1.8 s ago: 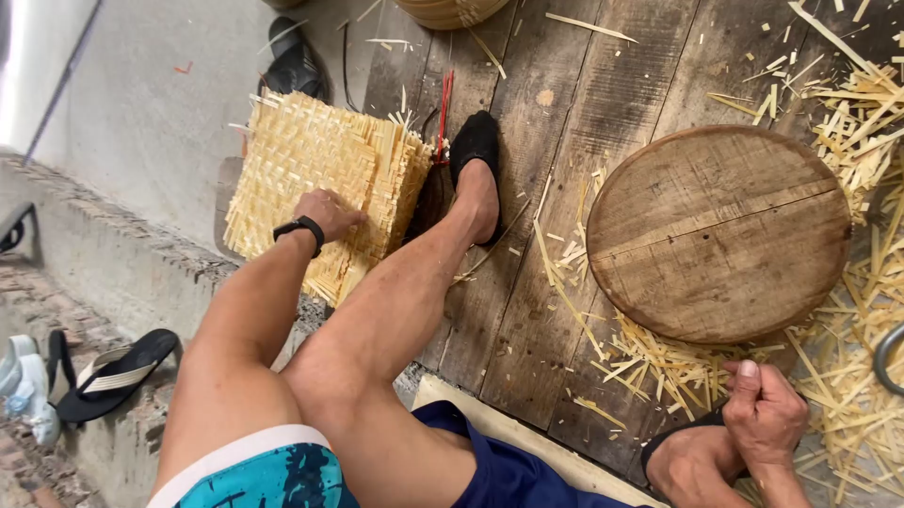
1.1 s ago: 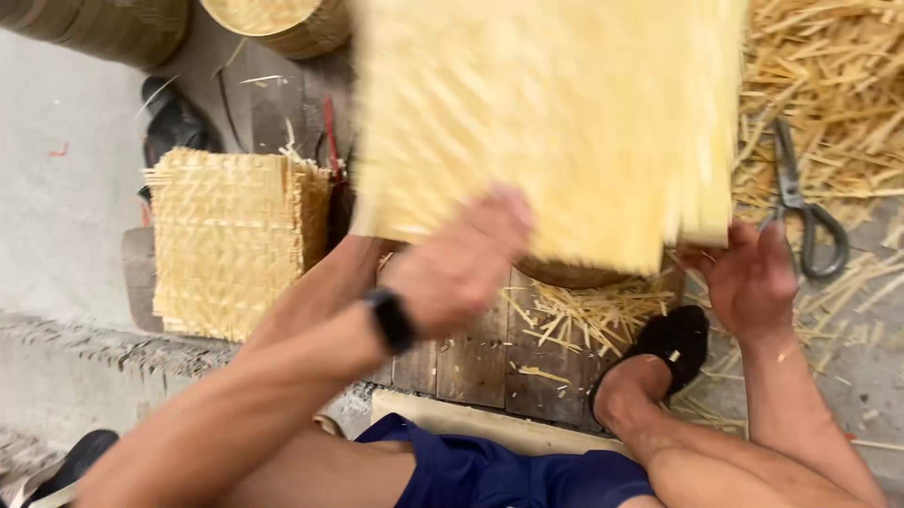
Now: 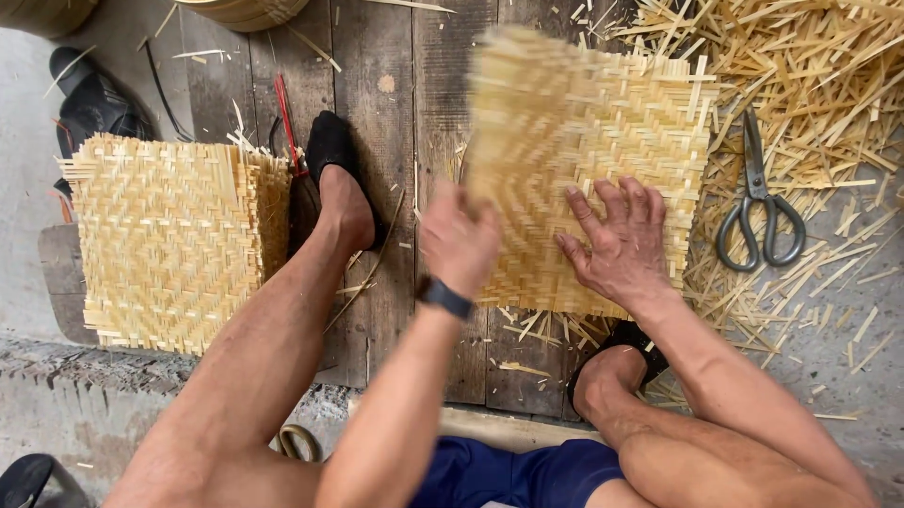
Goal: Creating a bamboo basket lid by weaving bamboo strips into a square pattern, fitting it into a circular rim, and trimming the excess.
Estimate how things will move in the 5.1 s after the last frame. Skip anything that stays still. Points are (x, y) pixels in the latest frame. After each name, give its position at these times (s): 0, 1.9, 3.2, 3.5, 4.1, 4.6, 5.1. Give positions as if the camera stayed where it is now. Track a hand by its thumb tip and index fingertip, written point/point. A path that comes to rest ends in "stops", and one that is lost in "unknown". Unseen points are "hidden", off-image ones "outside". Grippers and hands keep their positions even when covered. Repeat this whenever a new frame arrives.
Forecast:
woven bamboo mat: (593, 176) (582, 209) stops
bamboo rim hoop: hidden outside (669, 127) (673, 277) (651, 121) (633, 125) (586, 176)
left hand: (492, 203)/(479, 204) (539, 93)/(539, 69) (441, 87)/(466, 127) (568, 122)/(546, 167) (443, 112)/(471, 153) (439, 118)/(470, 140) (472, 177)/(461, 158)
right hand: (564, 240)/(577, 198) outside outside (856, 192)/(814, 160) outside (835, 133)/(846, 98) (705, 182)/(711, 161)

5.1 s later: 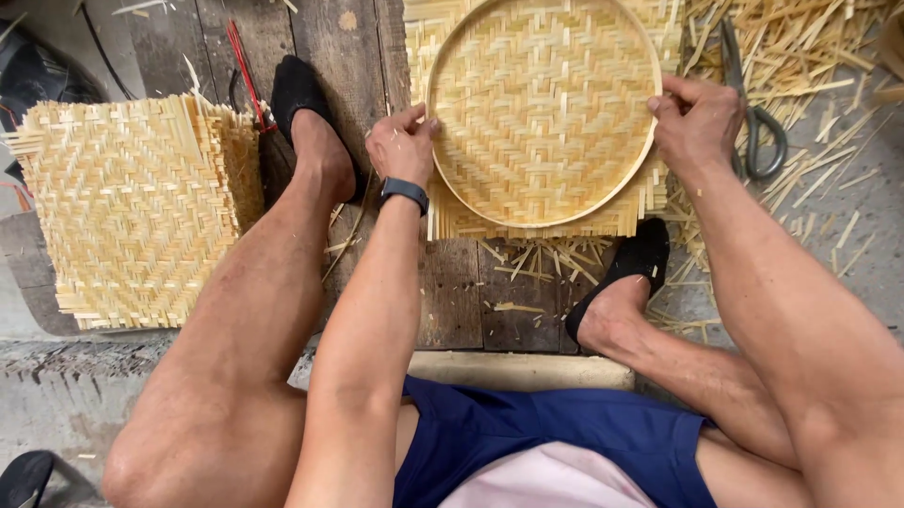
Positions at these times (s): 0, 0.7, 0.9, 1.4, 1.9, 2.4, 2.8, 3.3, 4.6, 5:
woven bamboo mat: (544, 110) (544, 110) (544, 110) (544, 110) (561, 67) (540, 64) (544, 96) (547, 115) (529, 137) (528, 144)
bamboo rim hoop: (544, 107) (544, 117) (543, 122) (534, 126) (566, 84) (540, 95) (541, 113) (544, 127) (534, 134) (528, 144)
left hand: (430, 120)/(417, 102) (435, 129)/(427, 126) (438, 134)/(432, 131) (437, 139)/(429, 136) (525, 1)/(514, 17) outside/(524, 4) (540, 14)/(533, 43) (543, 3)/(530, 40) (435, 72)/(440, 125) (365, 98)/(376, 126)
right hand: (656, 101)/(660, 80) (657, 103)/(660, 99) (656, 106)/(661, 102) (641, 119)/(648, 114) (492, 205)/(502, 145) (548, 12)/(551, 21) (613, 21)/(623, 49) (621, 44)/(620, 100) (446, 57)/(503, 66) (711, 116)/(725, 101)

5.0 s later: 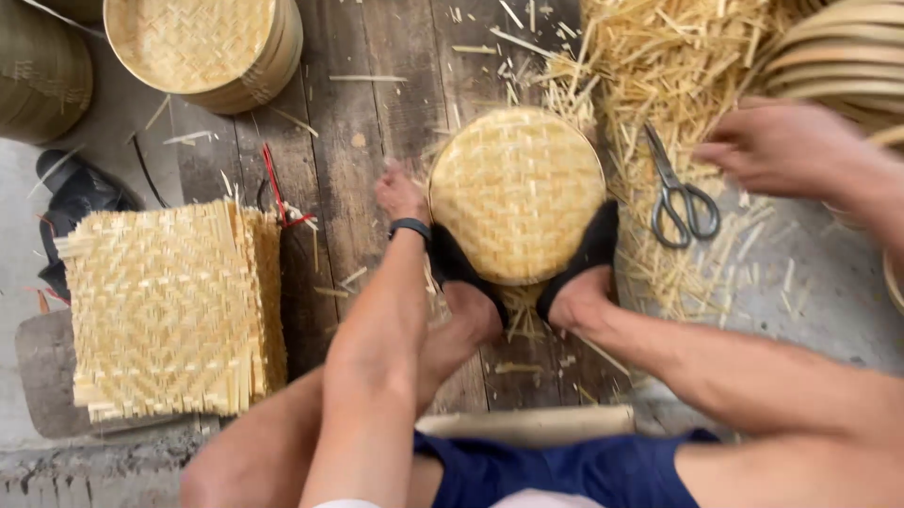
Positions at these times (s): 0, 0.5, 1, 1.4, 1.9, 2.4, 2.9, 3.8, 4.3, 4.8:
woven bamboo mat: (517, 195) (517, 195) (576, 202) (577, 208) (560, 193) stops
bamboo rim hoop: (517, 195) (517, 195) (577, 195) (576, 205) (560, 193) stops
round wooden mold: hidden hidden (583, 168) (575, 202) (559, 190) stops
large metal scissors: (674, 190) (674, 190) (674, 190) (674, 190) (725, 184) (700, 191) (660, 197) (667, 178) (673, 182) (675, 193)
left hand: (393, 156)/(402, 178) (429, 164)/(442, 183) (388, 138)/(440, 123) (489, 152)/(464, 155) (628, 191)/(578, 137) (622, 201)/(578, 140) (609, 223)/(602, 149) (579, 248)/(621, 178) (573, 259)/(615, 195) (620, 232)/(578, 171)
right hand: (699, 154)/(712, 139) (666, 208)/(671, 199) (768, 131)/(695, 147) (715, 193)/(709, 192) (714, 228)/(716, 216) (676, 224)/(679, 234) (673, 218)/(695, 211) (677, 189)/(704, 190) (681, 192)/(706, 195) (680, 209)/(702, 198)

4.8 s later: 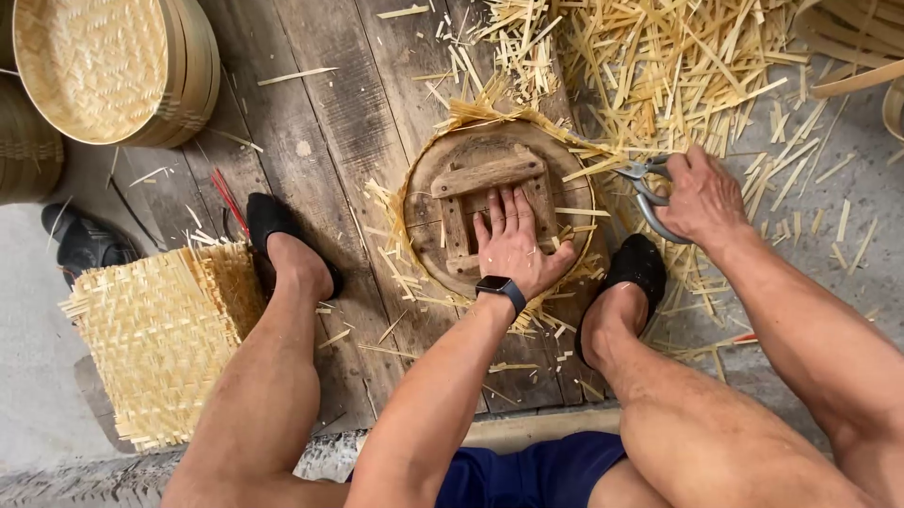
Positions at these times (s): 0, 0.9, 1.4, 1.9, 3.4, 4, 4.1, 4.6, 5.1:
large metal scissors: (643, 178) (623, 173) (643, 158) (637, 157) (626, 161) (596, 157) (582, 149) (587, 150) (592, 151)
left hand: (568, 246)/(513, 188) (553, 271)/(519, 197) (522, 287)/(525, 211) (494, 291)/(527, 226) (507, 271)/(539, 200) (554, 229)/(488, 187) (553, 237)/(492, 188) (544, 263)/(510, 191) (523, 281)/(521, 203)
right hand: (647, 197)/(674, 178) (630, 182)/(667, 170) (655, 168)/(679, 164) (646, 174)/(678, 166) (634, 174)/(665, 168) (607, 180)/(644, 153) (591, 181)/(632, 149) (610, 169)/(637, 155) (615, 159)/(638, 148)

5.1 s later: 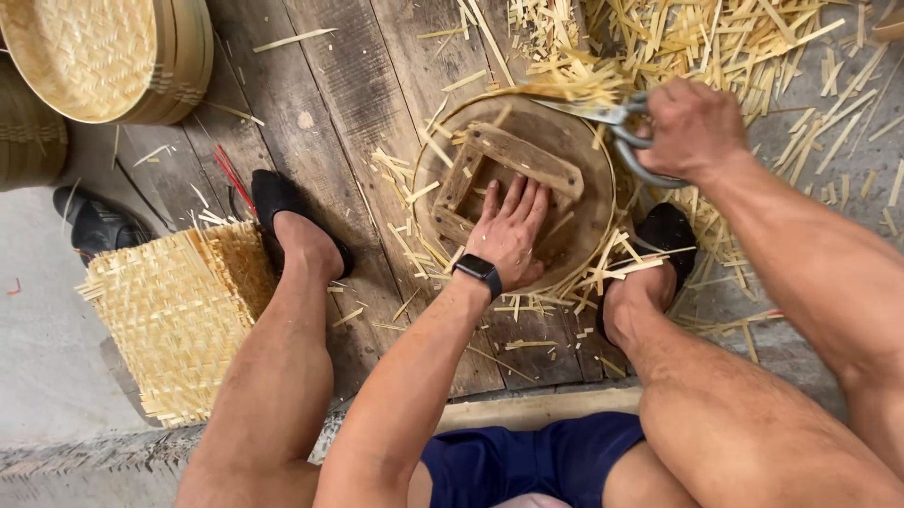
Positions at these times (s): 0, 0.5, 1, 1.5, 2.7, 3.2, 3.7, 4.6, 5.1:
woven bamboo mat: (514, 190) (516, 196) (518, 199) (522, 207) (518, 209) (517, 205) (520, 202) (526, 161) (526, 162)
bamboo rim hoop: (514, 190) (516, 196) (518, 199) (522, 207) (518, 209) (517, 205) (520, 202) (526, 161) (526, 162)
round wooden mold: (514, 190) (518, 195) (521, 197) (534, 202) (520, 207) (519, 203) (521, 203) (525, 168) (526, 173)
large metal scissors: (616, 119) (630, 121) (635, 109) (739, 107) stops
left hand: (540, 264)/(537, 181) (509, 256)/(547, 200) (494, 267)/(543, 222) (563, 104)/(547, 106) (444, 153)/(432, 157) (393, 108)/(401, 114) (424, 187)/(419, 184) (476, 255)/(472, 261) (454, 235)/(451, 238)
right hand: (643, 126)/(669, 112) (651, 134)/(677, 114) (657, 124)/(680, 119) (618, 184)/(628, 177) (666, 174)/(666, 161) (613, 223)/(621, 211) (605, 230)/(614, 215) (610, 212)/(615, 201) (615, 185)/(629, 181)

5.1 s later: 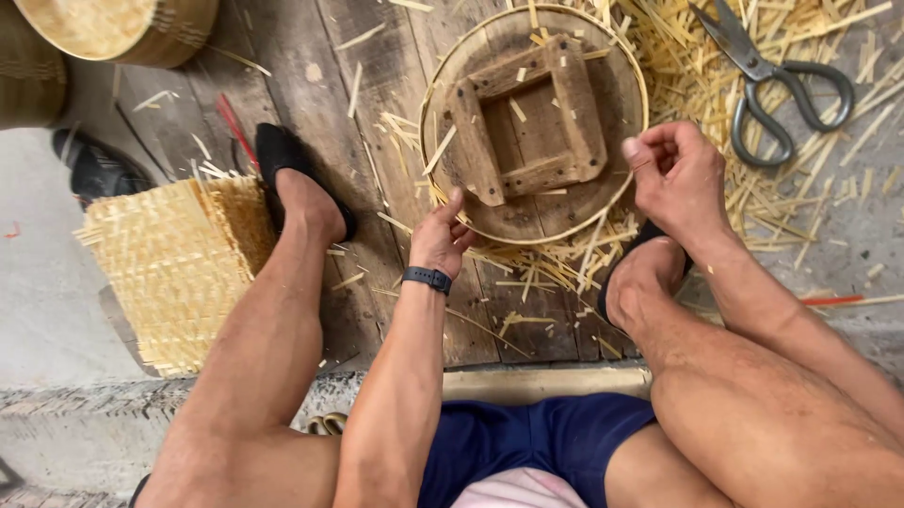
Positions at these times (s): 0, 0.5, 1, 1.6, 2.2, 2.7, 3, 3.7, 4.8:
woven bamboo mat: (535, 124) (549, 61) (384, 70) (519, 181) (581, 164) (552, 147) (548, 146) (549, 113) (98, 26)
bamboo rim hoop: (535, 124) (554, 70) (384, 70) (519, 181) (581, 164) (552, 147) (548, 146) (549, 113) (98, 26)
round wooden mold: (534, 124) (566, 115) (654, 170) (665, 100) (665, 100) (665, 100) (665, 100) hidden (574, 159)
left hand: (456, 198)/(454, 202) (490, 162)/(453, 100) (222, 25)/(264, 50) (435, 75)/(433, 99) (523, 37)/(526, 39) (482, 62)/(436, 9) (414, 186)/(404, 184) (560, 266)/(567, 215) (171, 75)/(163, 38)
right hand: (626, 151)/(641, 149) (584, 102)/(549, 69) (748, 149)/(679, 133) (703, 132)/(708, 124) (795, 33)/(775, 48) (667, 143)/(682, 115) (667, 149)/(668, 144) (658, 170)/(665, 163) (694, 215)/(714, 202)

